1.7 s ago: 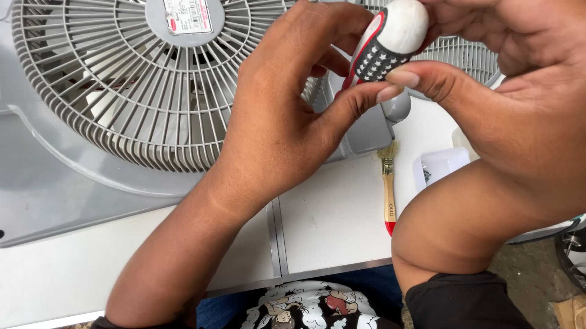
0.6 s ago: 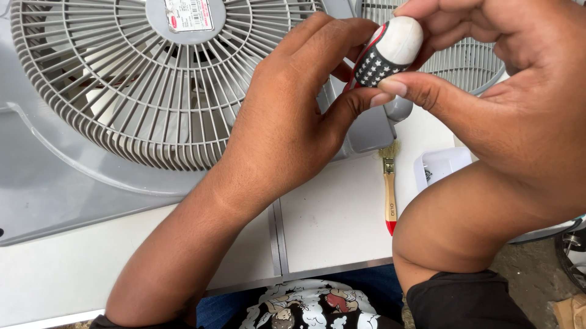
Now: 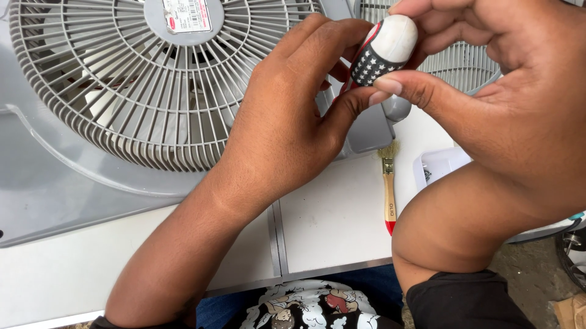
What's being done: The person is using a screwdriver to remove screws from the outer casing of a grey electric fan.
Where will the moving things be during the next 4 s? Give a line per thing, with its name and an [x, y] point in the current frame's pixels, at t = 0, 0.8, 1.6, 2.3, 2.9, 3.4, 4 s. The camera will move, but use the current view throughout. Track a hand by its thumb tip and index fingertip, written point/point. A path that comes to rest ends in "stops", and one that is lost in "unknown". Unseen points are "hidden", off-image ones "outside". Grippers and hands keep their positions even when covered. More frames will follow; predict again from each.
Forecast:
screwdriver with stars-and-stripes handle: [375, 61] [373, 58] [369, 57] [370, 68] [355, 76] [363, 81] [376, 64]
left hand: [387, 84]/[377, 38] [385, 83]/[376, 33] [372, 80]/[378, 32] [337, 107]/[367, 68] [321, 116]/[297, 57] [307, 107]/[281, 73] [305, 107]/[281, 76]
right hand: [377, 77]/[406, 12] [372, 76]/[408, 15] [367, 78]/[405, 23] [345, 84]/[374, 37] [331, 80]/[355, 54] [345, 89]/[356, 55] [356, 54]/[382, 32]

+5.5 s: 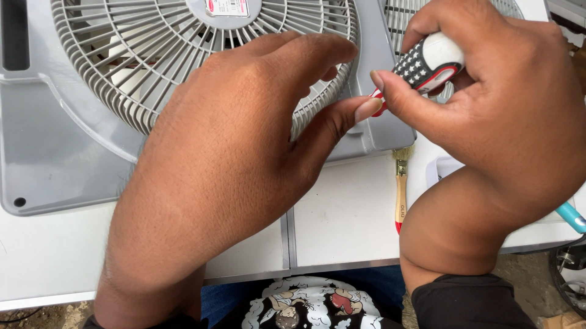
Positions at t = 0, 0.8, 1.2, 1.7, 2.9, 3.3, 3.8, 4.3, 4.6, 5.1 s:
left hand: [376, 102]/[345, 70] [369, 105]/[343, 70] [363, 105]/[345, 70] [369, 106]/[344, 84] [424, 107]/[408, 20] [430, 101]/[426, 29] [431, 99]/[425, 44] [415, 89]/[421, 39] [430, 101]/[421, 54] [445, 98]/[431, 48]
right hand: [381, 76]/[415, 51] [379, 69]/[404, 51] [380, 58]/[408, 44] [371, 69]/[405, 51] [401, 86]/[454, 33] [435, 79]/[438, 9] [436, 67]/[451, 19] [454, 54]/[452, 3] [433, 75]/[475, 14] [448, 66]/[475, 10]

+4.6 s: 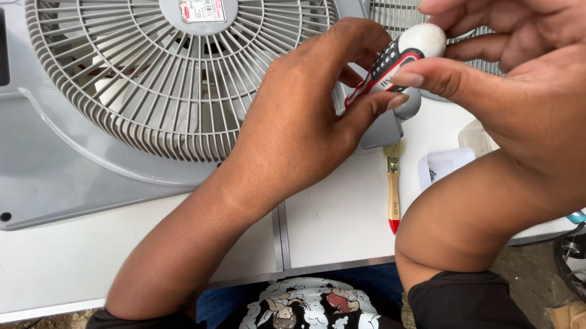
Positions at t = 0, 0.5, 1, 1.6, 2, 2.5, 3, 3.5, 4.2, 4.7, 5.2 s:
left hand: [399, 97]/[385, 51] [409, 94]/[393, 44] [411, 96]/[401, 50] [418, 92]/[400, 34] [413, 100]/[401, 31] [414, 105]/[406, 23] [414, 103]/[404, 10] [409, 105]/[395, 23] [419, 103]/[400, 15] [404, 88]/[400, 5] [396, 95]/[398, 1]
right hand: [404, 71]/[441, 7] [417, 61]/[438, 4] [411, 74]/[435, 4] [399, 73]/[426, 9] [403, 75]/[452, 1] [397, 68]/[444, 28] [408, 66]/[440, 24] [414, 62]/[435, 12] [403, 90]/[439, 18] [410, 70]/[428, 18] unknown

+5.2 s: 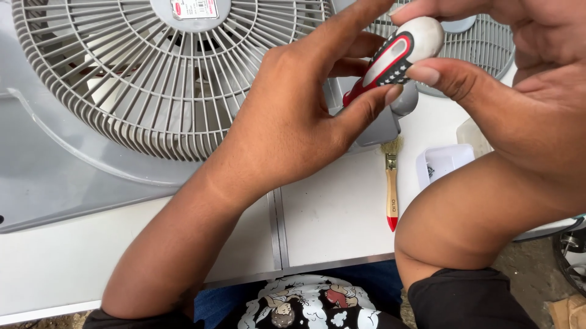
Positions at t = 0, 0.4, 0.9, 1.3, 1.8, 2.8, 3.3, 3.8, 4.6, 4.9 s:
screwdriver with stars-and-stripes handle: [387, 66] [390, 64] [385, 66] [387, 62] [385, 66] [384, 60] [395, 50] [377, 23] [407, 38] [217, 23]
left hand: [392, 91]/outside [398, 93]/outside [387, 96]/outside [391, 93]/outside [384, 97]/outside [384, 90]/[398, 24] [396, 78]/[398, 0] [389, 49]/[372, 8] [397, 76]/outside [289, 27]/outside

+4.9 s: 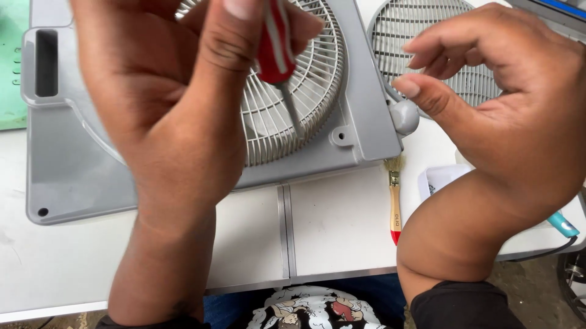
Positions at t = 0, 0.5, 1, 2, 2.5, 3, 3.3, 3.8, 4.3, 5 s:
screwdriver with stars-and-stripes handle: [277, 59] [193, 74] [209, 88] [265, 49] [191, 119] [193, 121] [247, 140] [228, 143] [226, 160] [228, 160]
left hand: [328, 64]/[297, 1] [267, 94]/[226, 7] [275, 93]/outside [280, 108]/[261, 4] [206, 141]/[175, 68] [201, 144]/[176, 82] [235, 161]/[231, 116] [213, 168]/[230, 114] [226, 173]/[213, 145] [227, 176]/[227, 142]
right hand: [396, 70]/[415, 54] [344, 171]/[346, 123] [333, 177]/[336, 126] [336, 177]/[338, 129] [335, 179]/[339, 154] [313, 189]/[313, 186] [311, 190]/[313, 185] [219, 167]/[222, 99] [229, 182]/[197, 123] [236, 181]/[201, 81]

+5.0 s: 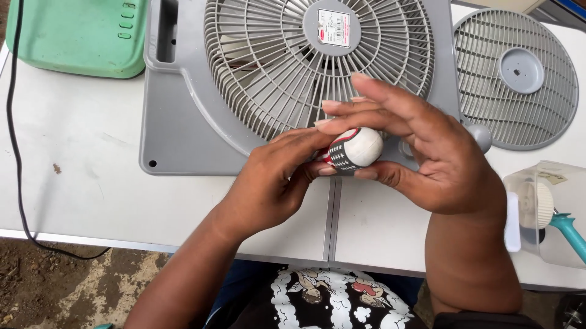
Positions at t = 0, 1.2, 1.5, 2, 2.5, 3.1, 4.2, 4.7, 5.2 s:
left hand: [327, 164]/[340, 135] [354, 173]/[343, 141] [348, 178]/[348, 140] [346, 184]/[344, 139] [342, 178]/[349, 139] [352, 177]/[351, 141] [363, 176]/[351, 140] [361, 176]/[336, 147] [365, 181]/[334, 155]
right hand: [359, 174]/[360, 86] [361, 187]/[354, 114] [355, 174]/[357, 112] [351, 174]/[346, 135] [355, 164]/[349, 131] [370, 179]/[355, 130] [361, 168]/[356, 127] [352, 172]/[356, 121] [355, 178]/[356, 132]

